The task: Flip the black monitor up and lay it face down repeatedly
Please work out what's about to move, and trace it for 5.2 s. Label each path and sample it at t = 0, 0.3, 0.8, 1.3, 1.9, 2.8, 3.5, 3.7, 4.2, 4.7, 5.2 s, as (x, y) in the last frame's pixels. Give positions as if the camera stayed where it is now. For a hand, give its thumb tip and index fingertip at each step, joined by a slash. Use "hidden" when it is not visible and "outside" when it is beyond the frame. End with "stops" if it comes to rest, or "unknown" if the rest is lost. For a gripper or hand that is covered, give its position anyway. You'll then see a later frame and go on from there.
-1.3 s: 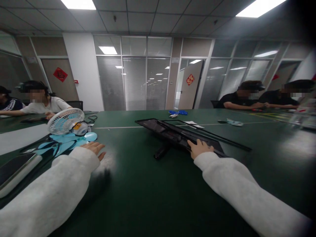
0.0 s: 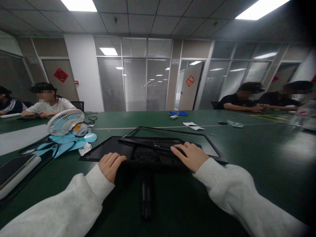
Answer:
black monitor bezel frame: (164, 139) (164, 136) (153, 134) (149, 140) (149, 145) stops
left hand: (119, 161)/(126, 159) (121, 165)/(128, 160) (125, 168)/(126, 150) (126, 168)/(126, 151) (128, 170)/(130, 154) (127, 169)/(135, 158) (126, 170)/(134, 159) unknown
right hand: (173, 149)/(174, 148) (172, 149)/(179, 147) (168, 155)/(174, 150) (171, 155)/(177, 153) (171, 158)/(176, 154) (170, 157)/(176, 154) (171, 155)/(174, 151) stops

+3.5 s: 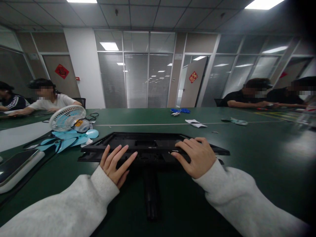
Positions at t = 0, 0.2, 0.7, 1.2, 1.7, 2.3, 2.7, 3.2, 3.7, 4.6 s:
right hand: (173, 152)/(176, 148) (173, 152)/(176, 146) (174, 150)/(177, 146) (175, 151)/(178, 147) (174, 151)/(177, 147) (175, 150)/(178, 147) (175, 149)/(176, 144) (172, 151)/(172, 146) (170, 154)/(171, 149) (169, 157)/(171, 151)

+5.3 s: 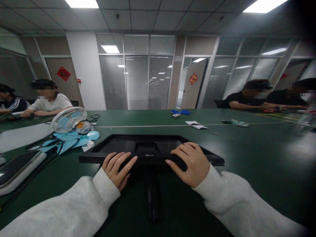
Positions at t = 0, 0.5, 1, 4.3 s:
left hand: (129, 170)/(135, 158) (129, 170)/(134, 156) (130, 171)/(136, 156) (140, 154)/(141, 151)
right hand: (169, 160)/(172, 156) (167, 168)/(160, 148) (166, 169)/(157, 155) (154, 164)/(147, 148)

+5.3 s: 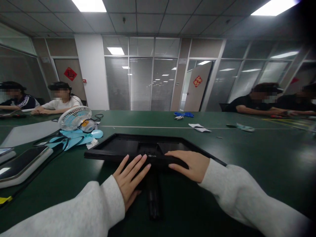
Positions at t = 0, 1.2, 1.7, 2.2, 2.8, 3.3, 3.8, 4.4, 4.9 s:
black monitor housing with stand neck: (152, 150) (176, 134) (193, 135) (209, 137) (209, 136) (209, 136) (210, 136) (208, 136) (191, 136)
black monitor bezel frame: (152, 145) (178, 131) (196, 132) (213, 132) (219, 130) (219, 133) (219, 135) (219, 134) (201, 133)
left hand: (131, 185)/(150, 165) (138, 189)/(144, 172) stops
right hand: (170, 165)/(166, 156) (181, 143)/(185, 141) unknown

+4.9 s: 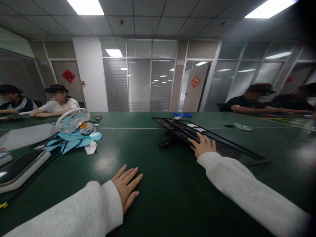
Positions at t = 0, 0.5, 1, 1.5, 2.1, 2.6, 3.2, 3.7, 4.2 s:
black monitor housing with stand neck: (190, 136) (155, 143) (146, 152) stops
black monitor bezel frame: (200, 134) (165, 134) (155, 139) (154, 139) (155, 137) (147, 143) stops
left hand: (137, 192)/(144, 175) (139, 186)/(148, 166) (140, 184)/(144, 160) (140, 186)/(145, 160) (140, 183)/(145, 160) (138, 181)/(143, 158) (137, 179)/(143, 159) (133, 177)/(142, 158) (133, 178)/(143, 159)
right hand: (192, 145)/(190, 140) (177, 155)/(166, 148) (177, 165)/(163, 158) (175, 152)/(171, 146) (175, 151)/(178, 148) (175, 154)/(176, 152) (176, 154)/(176, 152) (176, 154)/(176, 152) (177, 153)/(175, 150)

